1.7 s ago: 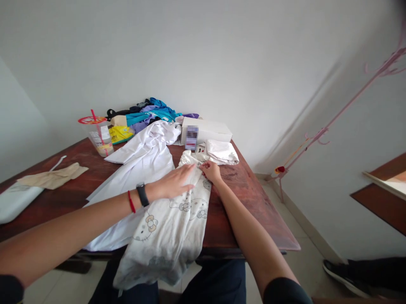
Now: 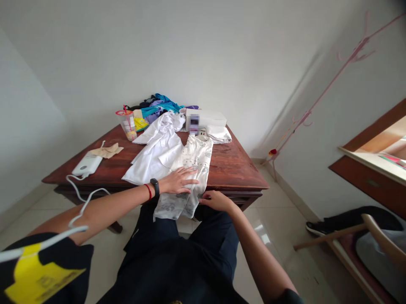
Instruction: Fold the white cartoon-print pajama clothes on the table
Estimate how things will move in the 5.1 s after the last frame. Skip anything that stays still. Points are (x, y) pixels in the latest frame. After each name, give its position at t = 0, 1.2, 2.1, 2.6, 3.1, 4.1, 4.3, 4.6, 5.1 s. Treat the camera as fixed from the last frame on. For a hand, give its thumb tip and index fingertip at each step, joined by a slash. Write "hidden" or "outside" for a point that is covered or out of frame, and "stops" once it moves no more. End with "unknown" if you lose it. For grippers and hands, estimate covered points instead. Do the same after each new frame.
white cartoon-print pajama garment: (189, 171) (180, 182) (179, 182) (183, 182) (189, 185) (201, 176) (200, 169) stops
left hand: (191, 192)/(200, 183) (174, 213)/(181, 189) (174, 198)/(173, 177) (157, 200)/(161, 182) (168, 215)/(175, 197) (174, 162)/(177, 179) (183, 145)/(181, 159) (189, 133)/(192, 142) (190, 138)/(190, 144)
right hand: (199, 202)/(202, 204) (183, 199)/(181, 194) (188, 201)/(175, 193) (193, 180)/(193, 178) (204, 186)/(204, 179) (224, 192)/(218, 175) (222, 174)/(219, 163) (214, 145)/(212, 146) (207, 143)/(206, 147)

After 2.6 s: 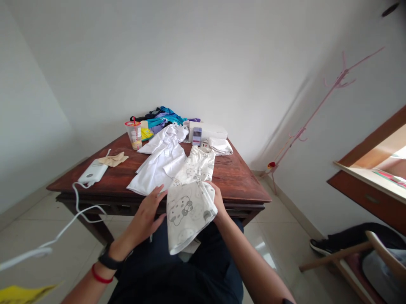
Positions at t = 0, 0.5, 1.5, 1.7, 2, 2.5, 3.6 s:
white cartoon-print pajama garment: (190, 193) (197, 195) (208, 186) (207, 180) (204, 177) (203, 177) (203, 182)
left hand: (163, 210)/(168, 192) (178, 225)/(184, 207) (186, 173)/(186, 188) (192, 156)/(189, 169) (195, 144)/(197, 152) (194, 149)/(194, 155) (194, 155)/(191, 150)
right hand: (200, 190)/(199, 188) (212, 197)/(211, 190) (231, 203)/(224, 186) (227, 185)/(224, 174) (218, 156)/(216, 157) (211, 154)/(209, 158) (214, 157)/(214, 155)

